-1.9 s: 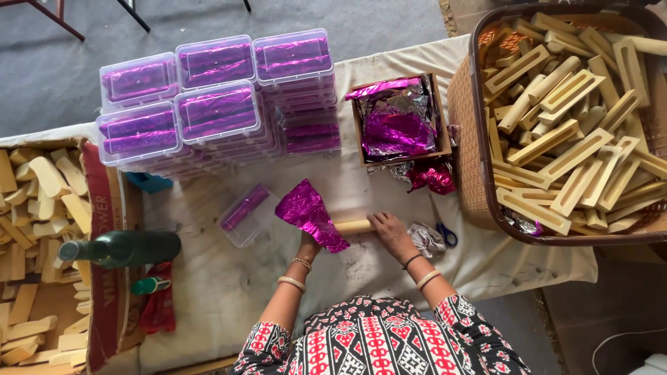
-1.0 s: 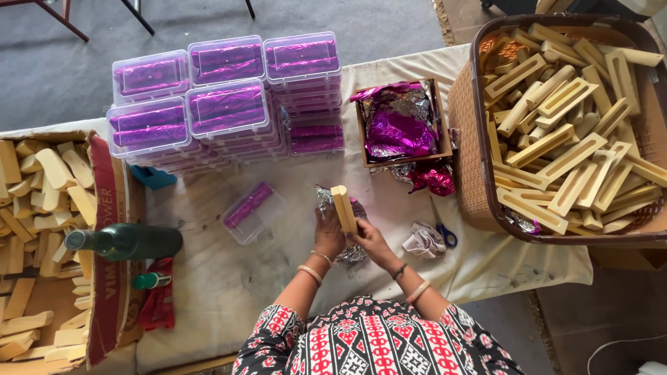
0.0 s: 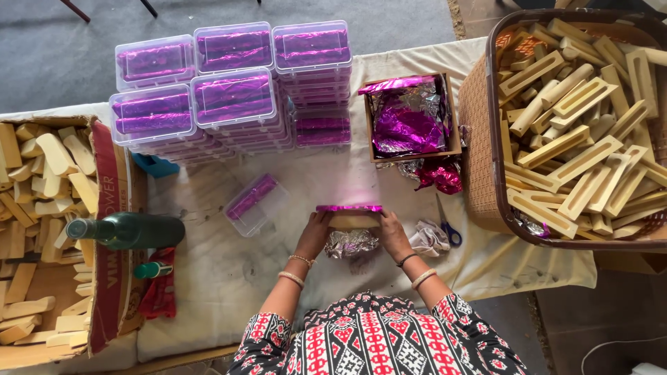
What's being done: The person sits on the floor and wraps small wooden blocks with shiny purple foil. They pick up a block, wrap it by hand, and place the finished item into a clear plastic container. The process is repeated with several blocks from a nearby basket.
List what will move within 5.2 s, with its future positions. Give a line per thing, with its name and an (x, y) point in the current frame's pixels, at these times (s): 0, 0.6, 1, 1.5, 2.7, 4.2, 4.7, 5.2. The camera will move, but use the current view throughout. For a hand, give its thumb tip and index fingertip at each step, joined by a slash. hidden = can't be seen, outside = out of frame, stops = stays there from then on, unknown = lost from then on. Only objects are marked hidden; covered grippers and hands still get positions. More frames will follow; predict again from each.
purple foil sheet: (350, 229) (352, 228) (352, 229) (350, 225) (350, 207) (351, 210) (354, 213) (355, 215)
left hand: (332, 230)/(333, 212) (332, 232)/(332, 213) (332, 231)/(332, 212) (331, 230)/(332, 215) (330, 216)/(325, 214) (344, 227)/(347, 220) (351, 227)/(351, 217) (352, 227)/(353, 212)
right hand: (372, 230)/(368, 211) (374, 225)/(373, 205) (374, 225)/(374, 205) (378, 236)/(372, 226) (372, 210)/(378, 208) (376, 216)/(367, 206) (377, 208)/(375, 206) (392, 212)/(393, 201)

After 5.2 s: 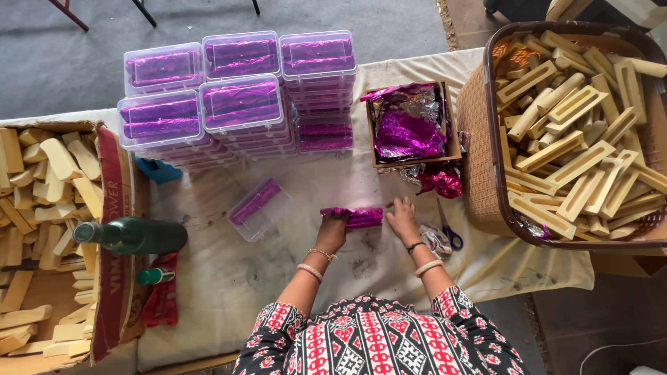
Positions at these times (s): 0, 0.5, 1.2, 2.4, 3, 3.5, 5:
purple foil sheet: (353, 217) (352, 215) (351, 218) (351, 224) (353, 223) (350, 224) (349, 204)
left hand: (350, 228)/(351, 213) (349, 228)/(350, 215) (349, 227)/(345, 215) (337, 235)/(339, 232) (334, 237)/(336, 234) (333, 236)/(334, 232) (337, 213)/(333, 202)
right hand: (389, 213)/(390, 203) (375, 214)/(368, 208) (373, 220)/(370, 219) (376, 224)/(373, 221) (385, 232)/(377, 224) (365, 222)/(364, 211) (366, 205)/(361, 197)

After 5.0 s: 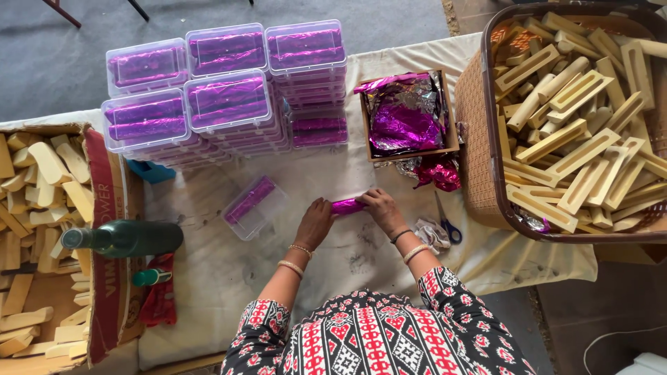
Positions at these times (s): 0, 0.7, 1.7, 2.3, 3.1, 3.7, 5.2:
purple foil sheet: (347, 206) (351, 210) (359, 235) (353, 249) (347, 212) (255, 205) (254, 209)
left hand: (335, 216)/(330, 205) (328, 220)/(332, 206) (330, 245)/(338, 239) (327, 256)/(330, 246) (247, 231)/(237, 220) (222, 214)/(218, 211) (232, 222)/(227, 219)
right hand: (365, 208)/(358, 199) (371, 213)/(362, 198) (377, 228)/(374, 225) (372, 239)/(369, 233) (369, 203)/(366, 199) (275, 193)/(274, 186) (279, 195)/(281, 186)

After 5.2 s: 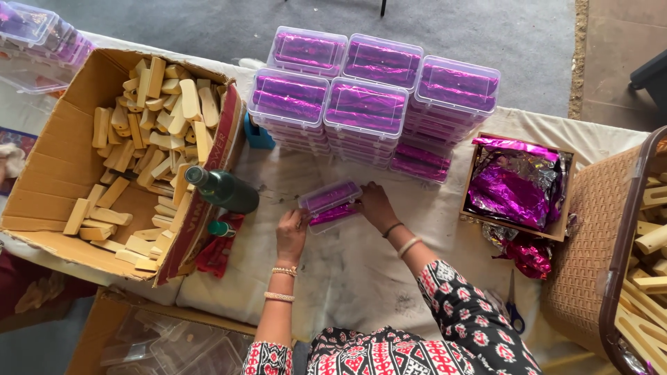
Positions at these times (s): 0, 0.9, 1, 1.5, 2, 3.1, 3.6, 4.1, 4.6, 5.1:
purple foil sheet: (333, 214) (335, 214) (335, 214) (357, 224) (425, 185) (428, 165) stops
clear plastic container: (331, 205) (333, 209) (333, 209) (355, 218) (427, 178) (430, 159) stops
left hand: (309, 216)/(306, 212) (324, 239)/(324, 229) (321, 240)/(324, 230) (340, 248)/(336, 246) (368, 267)/(363, 246) (368, 268)/(364, 247) (363, 267)/(360, 247) (358, 307)/(366, 293) (353, 275)/(357, 272) (368, 282)/(373, 278)
right hand: (353, 208)/(358, 200) (360, 225)/(360, 216) (360, 224)/(359, 218) (375, 224)/(379, 213) (441, 195)/(448, 191) (425, 197)/(437, 190) (432, 308)/(438, 289) (436, 301)/(439, 290) outside (635, 238)/(636, 225)

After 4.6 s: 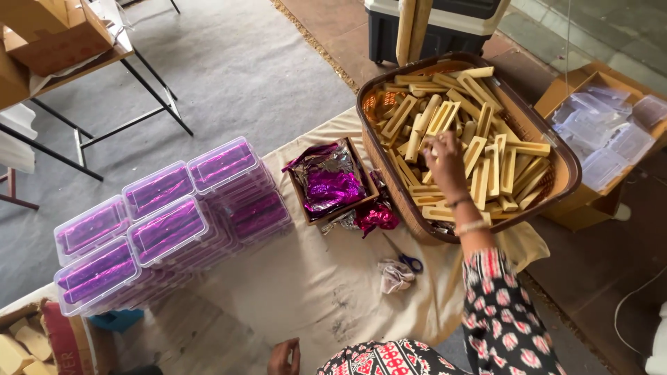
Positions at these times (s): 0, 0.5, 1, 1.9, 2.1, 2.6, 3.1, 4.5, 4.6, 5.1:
small wooden block: hidden (415, 152) (358, 217) (335, 289) (328, 292) (328, 288) (322, 306) (308, 283) (308, 279) hidden
crumpled white cloth: (396, 276) (396, 276) (396, 276) (321, 287) (317, 293) (322, 288) (319, 302) (373, 267) stops
left hand: (297, 343)/(297, 338) (307, 339)/(308, 333) (313, 298)/(305, 279) (318, 305)/(321, 293) (312, 307)/(311, 295) (311, 303)/(315, 295) (325, 308)/(324, 302) (296, 304)/(296, 297) (300, 294)/(299, 287) (386, 188)/(389, 181)
right hand: (424, 150)/(425, 142) (420, 154)/(412, 147) (388, 201)/(384, 211) (329, 293)/(320, 280) (328, 304)/(315, 302) (333, 300)/(316, 298) (321, 306)/(320, 299) (365, 282)/(358, 265) stops

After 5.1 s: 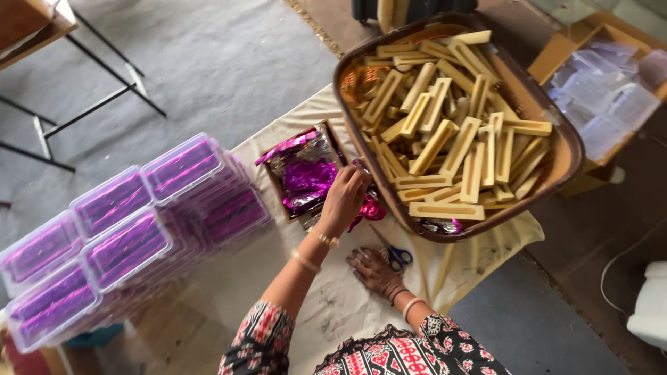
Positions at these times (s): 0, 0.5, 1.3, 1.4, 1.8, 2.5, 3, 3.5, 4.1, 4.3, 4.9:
small wooden block: hidden hidden (352, 185) (333, 207) (307, 296) (315, 294) (303, 293) (310, 303) (306, 302) (296, 303) (294, 303)
crumpled white cloth: (361, 257) (360, 257) (359, 255) (364, 254) (341, 265) (296, 315) (325, 281) (325, 285) (329, 284) (334, 269) (348, 266)
left hand: (365, 185)/(368, 177) (392, 144)/(393, 131) (319, 179)/(320, 188) (304, 203)/(302, 213) (283, 304)/(288, 308) (287, 301)/(296, 308) (292, 304)/(292, 302) (305, 315)/(296, 314) (279, 311)/(284, 315) (275, 317)/(276, 321) (278, 313)/(267, 305)
right hand: (355, 272)/(349, 258) (359, 272)/(354, 261) (366, 270)/(352, 256) (365, 268)/(355, 255) (343, 272)/(340, 264) (299, 322)/(291, 319) (324, 280)/(319, 276) (318, 286)/(322, 287) (323, 279)/(321, 275) (329, 264)/(327, 254) (301, 269)/(293, 266)

